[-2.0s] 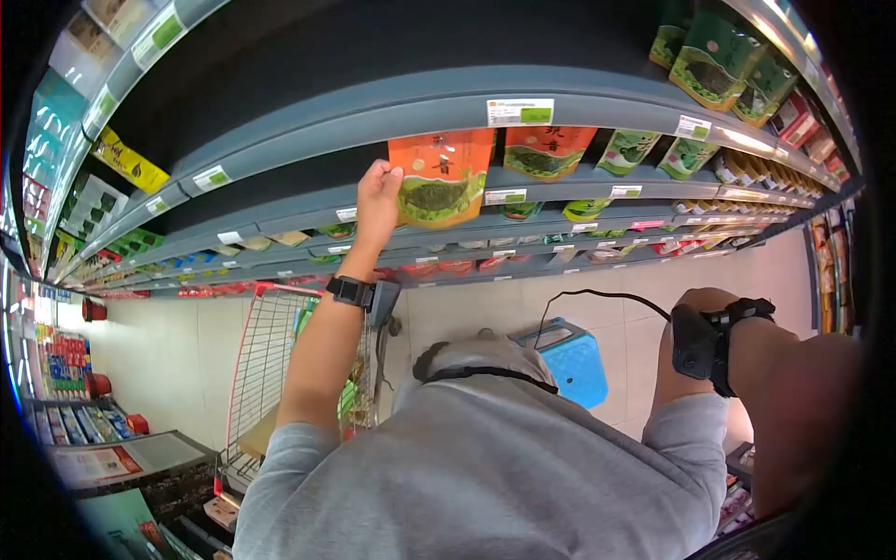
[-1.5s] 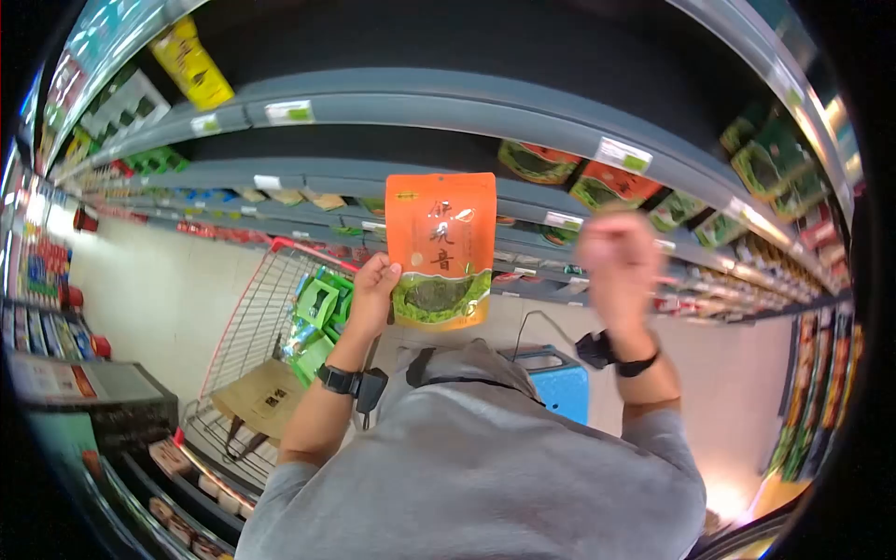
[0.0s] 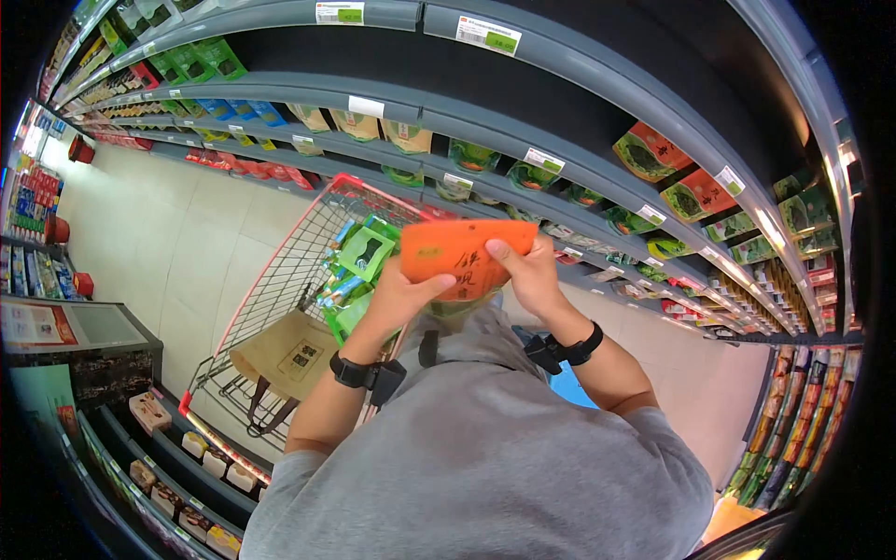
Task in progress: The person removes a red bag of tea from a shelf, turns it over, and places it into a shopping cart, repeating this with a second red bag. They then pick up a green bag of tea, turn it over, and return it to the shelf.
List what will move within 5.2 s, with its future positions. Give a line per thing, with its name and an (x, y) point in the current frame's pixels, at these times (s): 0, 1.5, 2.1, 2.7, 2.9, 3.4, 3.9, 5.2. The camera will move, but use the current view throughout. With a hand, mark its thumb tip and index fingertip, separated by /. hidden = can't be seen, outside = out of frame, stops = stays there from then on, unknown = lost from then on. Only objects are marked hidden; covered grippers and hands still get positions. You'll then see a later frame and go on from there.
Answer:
orange-red tea pouch: (466, 263) (445, 232) (445, 228) (402, 238) (408, 243) (434, 229) (431, 224) (376, 281)
left hand: (451, 279)/(450, 257) (450, 297)/(442, 261) (447, 302)/(440, 266) (425, 272)/(417, 242) (414, 274)/(412, 249) (433, 282)/(429, 255) (421, 277)/(407, 249) (377, 295)/(373, 289)
right hand: (492, 242)/(485, 235) (462, 287)/(460, 259) (461, 281)/(458, 258) (441, 298)/(430, 261) (450, 273)/(453, 232) (461, 259)/(460, 242) (445, 268)/(446, 241) (446, 283)/(441, 279)

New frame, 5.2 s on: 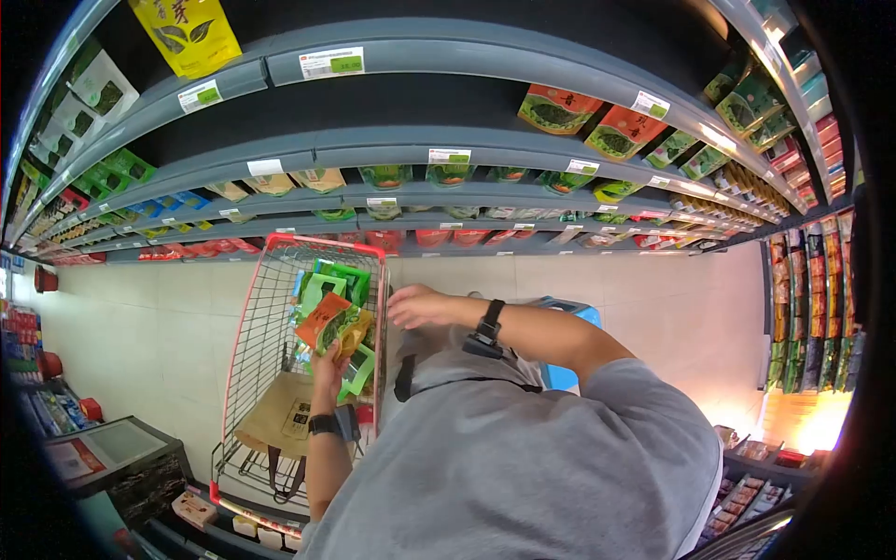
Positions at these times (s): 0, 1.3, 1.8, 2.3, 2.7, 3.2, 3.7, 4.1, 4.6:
orange-red tea pouch: (557, 109) (536, 126) (529, 128) (468, 188) (399, 262) (363, 278) (395, 307) (431, 304) (459, 292)
left hand: (335, 341)/(332, 336) (505, 106)/(496, 95) (512, 95)/(509, 94) (470, 209)/(464, 203) (440, 313)/(421, 288) (367, 336)/(338, 311) (350, 334)/(384, 319) (384, 289)/(394, 279) (468, 258)/(461, 250)
right hand: (391, 311)/(387, 307) (601, 200)/(593, 195) (583, 202)/(573, 198) (533, 240)/(521, 234) (457, 304)/(447, 296) (379, 332)/(370, 309) (398, 288)/(395, 272) (445, 261)/(440, 261) (498, 245)/(487, 245)

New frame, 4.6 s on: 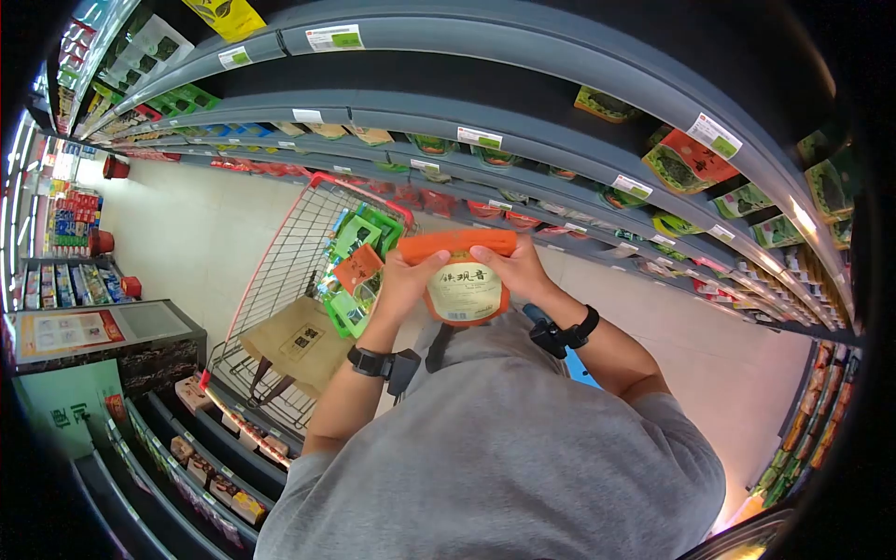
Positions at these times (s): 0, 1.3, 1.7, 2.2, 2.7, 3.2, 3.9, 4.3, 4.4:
orange-red tea pouch: (363, 276) (357, 277) (372, 276) (360, 269) (348, 268) (334, 267) (353, 272) stops
orange-red tea pouch: (462, 277) (424, 284) (438, 281) (433, 287) (360, 257) (355, 232) stops
left hand: (442, 253)/(442, 242) (329, 271)/(332, 275) (336, 263)/(338, 274) (337, 266)/(341, 265) (316, 280)/(322, 279) (353, 272)/(360, 268) (597, 190)/(602, 176) (651, 145)/(645, 140) (651, 149)/(644, 148)
right hand: (476, 249)/(468, 244) (384, 271)/(388, 266) (389, 269)/(399, 263) (382, 275)/(392, 269) (363, 257)/(376, 243) (430, 265)/(433, 255) (715, 196)/(726, 192) (714, 188)/(710, 186) (716, 193)/(711, 191)

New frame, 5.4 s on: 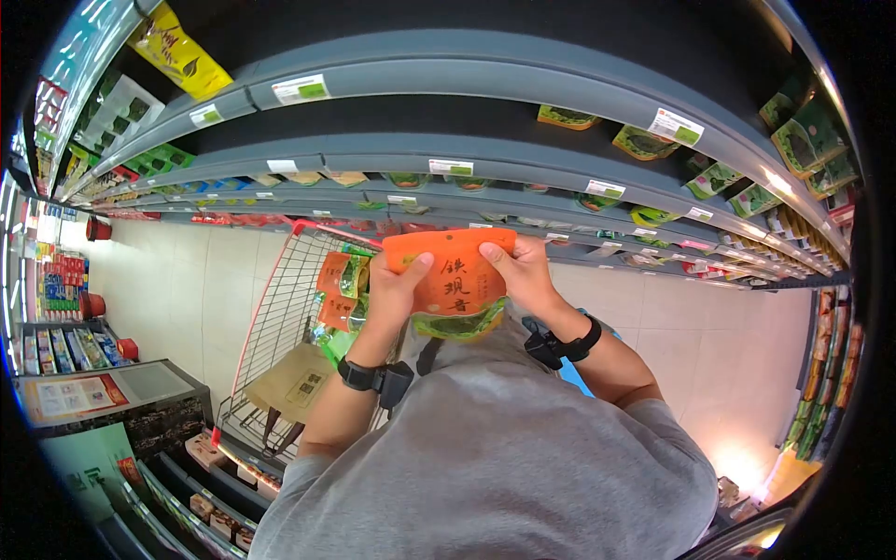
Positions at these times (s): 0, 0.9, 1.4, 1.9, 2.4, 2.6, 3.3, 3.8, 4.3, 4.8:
orange-red tea pouch: (454, 281) (448, 251) (455, 243) (490, 229) (453, 238) (409, 249) (333, 315) (343, 319) (344, 308) hidden
left hand: (428, 254)/(432, 244) (437, 293)/(431, 267) (491, 284)/(480, 256) (504, 277)/(495, 255) (455, 294)/(436, 265) (409, 304)/(391, 277) (320, 337)/(317, 325) (327, 335)/(316, 334) (361, 302)/(357, 294) (547, 116)/(533, 95)
right hand: (483, 247)/(473, 241) (467, 305)/(461, 280) (510, 306)/(500, 262) (537, 265)/(526, 246) (480, 285)/(475, 258) (426, 297)/(421, 270) (336, 321)/(344, 311) (360, 314)/(365, 304) (506, 258)/(502, 250) (599, 243)/(593, 236)

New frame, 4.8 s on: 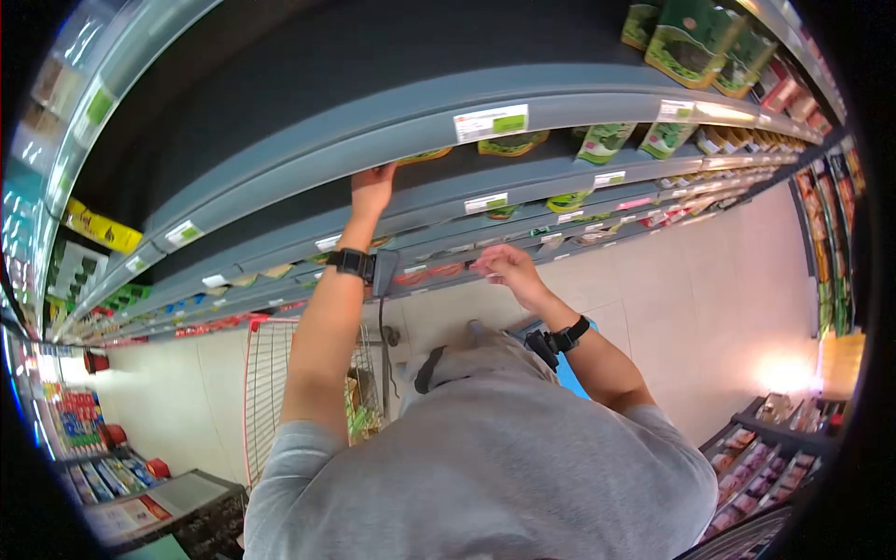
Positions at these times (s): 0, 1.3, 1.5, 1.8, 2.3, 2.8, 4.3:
orange-red tea pouch: (423, 154) (310, 323) (298, 334) (291, 359) (314, 358) (334, 330) (356, 292)
left hand: (395, 161)/(380, 146) (322, 382)/(315, 361) (302, 386)/(300, 370) (241, 360)/(247, 353) (263, 355)/(272, 346) (269, 318)/(280, 311) (364, 351)/(356, 332)
right hand: (491, 261)/(484, 255) (327, 373)/(323, 351) (319, 387)/(312, 360) (320, 396)/(313, 373) (307, 330)/(310, 328) (356, 367)/(346, 340) (384, 355)/(374, 331)

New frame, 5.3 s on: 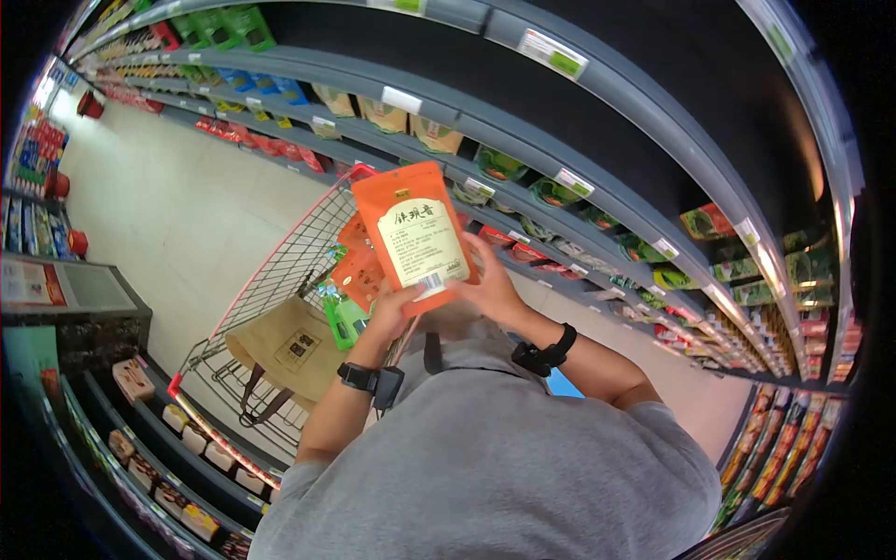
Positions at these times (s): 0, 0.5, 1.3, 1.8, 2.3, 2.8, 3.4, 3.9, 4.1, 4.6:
orange-red tea pouch: (416, 237) (370, 262) (375, 279) (375, 279) hidden hidden hidden hidden hidden hidden
left hand: (422, 286)/(422, 260) (358, 304)/(350, 286) (559, 463)/(595, 385) (781, 495)/(800, 469) unknown
right hand: (449, 283)/(456, 242) (404, 278)/(402, 260) (527, 304)/(516, 297) (641, 337)/(638, 331) (651, 341)/(648, 334) (640, 338)/(638, 332) (648, 338)/(645, 332) (653, 340)/(649, 334) (655, 336)/(653, 329) (735, 264)/(745, 252)

